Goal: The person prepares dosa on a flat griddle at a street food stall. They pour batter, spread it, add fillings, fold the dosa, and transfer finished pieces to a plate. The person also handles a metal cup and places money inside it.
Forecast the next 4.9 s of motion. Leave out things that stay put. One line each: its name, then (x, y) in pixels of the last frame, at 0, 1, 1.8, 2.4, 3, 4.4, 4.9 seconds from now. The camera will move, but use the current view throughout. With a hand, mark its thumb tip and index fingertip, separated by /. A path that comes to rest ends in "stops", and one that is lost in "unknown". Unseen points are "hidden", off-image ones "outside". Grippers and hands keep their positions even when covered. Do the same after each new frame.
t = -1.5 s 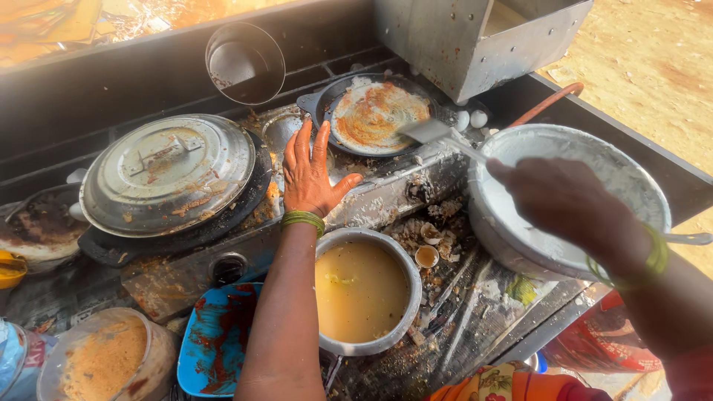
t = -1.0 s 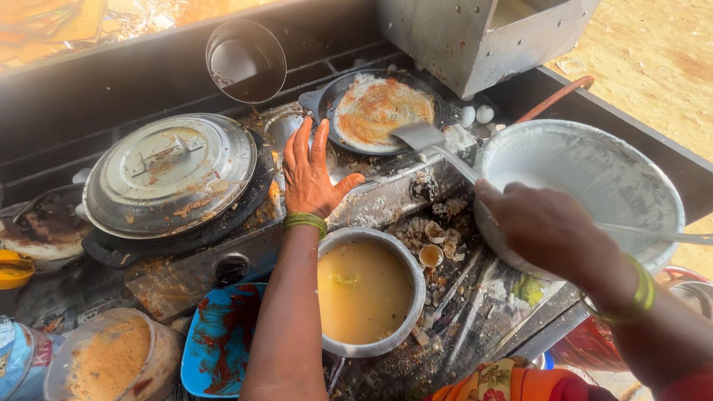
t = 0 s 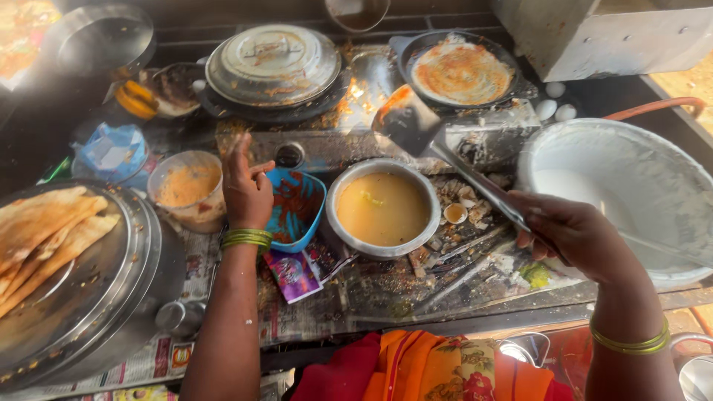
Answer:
metal spatula: (457, 164) hidden (379, 199) stops
left hand: (259, 175)/(250, 136) (135, 152)/(108, 139) (260, 136)/(247, 117) (389, 149)/(362, 108) (390, 147)/(365, 106) (377, 155)/(367, 117) (401, 191)/(407, 192)
right hand: (534, 220)/(513, 199) (220, 187)/(215, 187) outside/(358, 10) (474, 6)/(477, 8) (478, 19)/(480, 13) (387, 202)/(393, 205) (393, 210)/(381, 208)

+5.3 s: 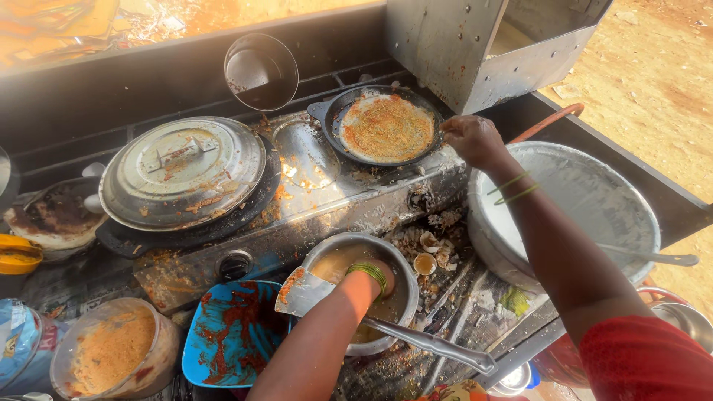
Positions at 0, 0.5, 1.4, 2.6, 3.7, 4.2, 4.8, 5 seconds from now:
metal spatula: (373, 323) (373, 323) (373, 323) (287, 91) (475, 53) (520, 80) (530, 111) (564, 105)
round steel lid with handle: (183, 169) (183, 169) (183, 169) (183, 169) (197, 164) (201, 170) (270, 114) (369, 100)
left hand: (389, 284)/(390, 283) (394, 262)/(392, 264) (312, 251)/(300, 246) (253, 333)/(216, 309) (221, 175)/(198, 151) (196, 139)/(203, 124) (275, 101)/(269, 77) (372, 85)/(367, 75)
right hand: (440, 140)/(443, 132) (425, 143)/(441, 141) (425, 373)/(415, 316) (312, 81)/(320, 85) (597, 37)/(562, 40) (577, 119)/(571, 101) (587, 165)/(579, 146) (614, 170)/(615, 146)

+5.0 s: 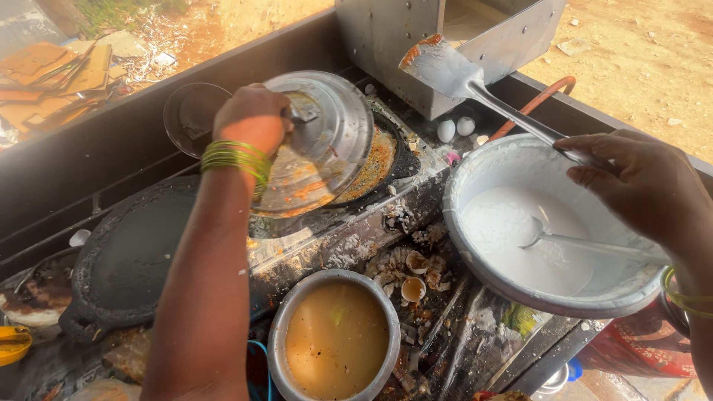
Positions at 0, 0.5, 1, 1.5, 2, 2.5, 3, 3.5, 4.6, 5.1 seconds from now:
metal spatula: (501, 107) (541, 136) (348, 238) (334, 345) stops
round steel lid with handle: (295, 139) (346, 141) (336, 152) stops
left hand: (290, 126)/(284, 116) (339, 135)/(330, 115) (138, 351)/(127, 341) outside (102, 383)/(51, 382) (115, 356)/(66, 354) (79, 368)/(24, 377) (107, 363)/(62, 374) (266, 350)/(250, 322) (356, 345)/(354, 333)
right hand: (570, 174)/(567, 144) (601, 218)/(605, 182) (420, 280)/(404, 244) (388, 377)/(370, 350) (261, 260)/(256, 239) (247, 236)/(234, 219) (240, 189)/(230, 178) (238, 220)/(238, 215) (338, 303)/(345, 301) (350, 306)/(345, 304)

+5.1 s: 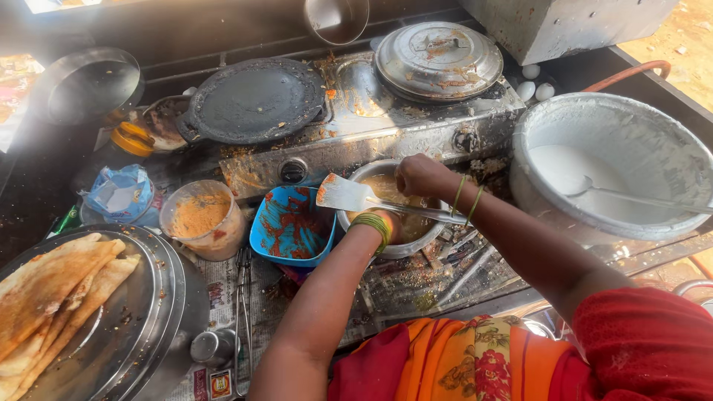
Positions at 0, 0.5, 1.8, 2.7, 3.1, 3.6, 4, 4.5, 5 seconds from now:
metal spatula: (390, 207) (390, 207) (390, 207) (394, 193) (491, 135) (508, 21) (512, 34) (512, 62) (497, 94)
round steel lid with handle: (438, 58) (438, 58) (298, 16) (257, 84) stops
left hand: (396, 231)/(395, 226) (409, 216)/(407, 213) (355, 148)/(352, 147) (360, 138)/(358, 134) (360, 140)/(356, 133) (381, 152)/(357, 131) (385, 153)/(360, 134) stops
right hand: (405, 191)/(402, 189) (422, 190)/(410, 184) outside (434, 217)/(415, 185) (560, 144)/(540, 136) (537, 1)/outside (563, 11)/(558, 13) (567, 54)/(552, 47) (525, 100)/(512, 99)

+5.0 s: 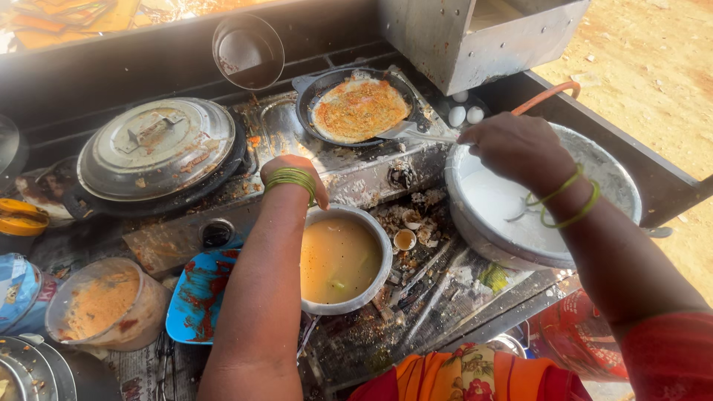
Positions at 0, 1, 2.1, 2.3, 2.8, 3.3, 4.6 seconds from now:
metal spatula: (437, 137) (416, 117) (406, 131) (414, 125) (395, 112) (428, 132) (402, 122)
dosa with red masala: (360, 109) (361, 109) (358, 100) (356, 105) (346, 120) (332, 116) (339, 113)
left hand: (323, 207)/(299, 188) (327, 206)/(303, 185) (337, 199)/(311, 186) (334, 202)/(311, 188) (338, 201)/(310, 184) (330, 199)/(308, 187) (336, 198)/(309, 184)
right hand: (466, 145)/(452, 142) (442, 124)/(433, 131) (442, 153)/(435, 152) (438, 156)/(436, 144) (439, 134)/(426, 130) (484, 146)/(468, 134) (452, 135)/(437, 126)

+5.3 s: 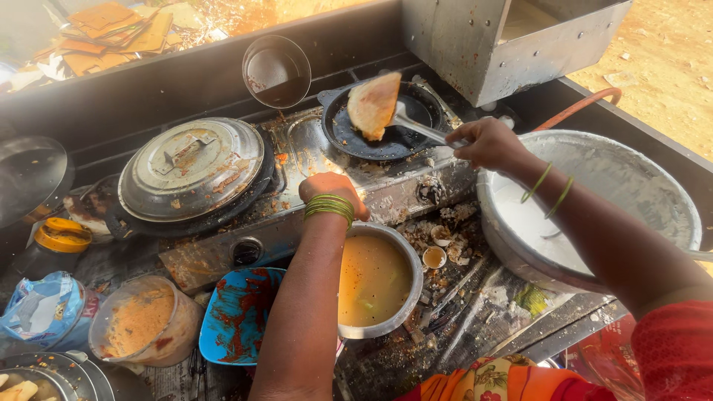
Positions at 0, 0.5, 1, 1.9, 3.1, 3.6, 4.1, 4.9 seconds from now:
metal spatula: (419, 128) (417, 98) (481, 117) (420, 148) (493, 157) (500, 145) (505, 140) (509, 138)
dosa with red masala: (374, 105) (384, 123) stops
left hand: (365, 215)/(337, 201) (358, 217)/(334, 203) (356, 213)/(333, 201) (364, 235)/(328, 199) (359, 239)/(335, 208) (355, 208)/(349, 202) (358, 250)/(340, 212) (361, 234)/(343, 215)
right hand: (457, 156)/(450, 141) (469, 137)/(450, 123) (541, 133)/(523, 124) (456, 170)/(442, 157) (528, 219)/(530, 200) (552, 220)/(556, 204) (542, 214)/(548, 196) (544, 210)/(548, 196)

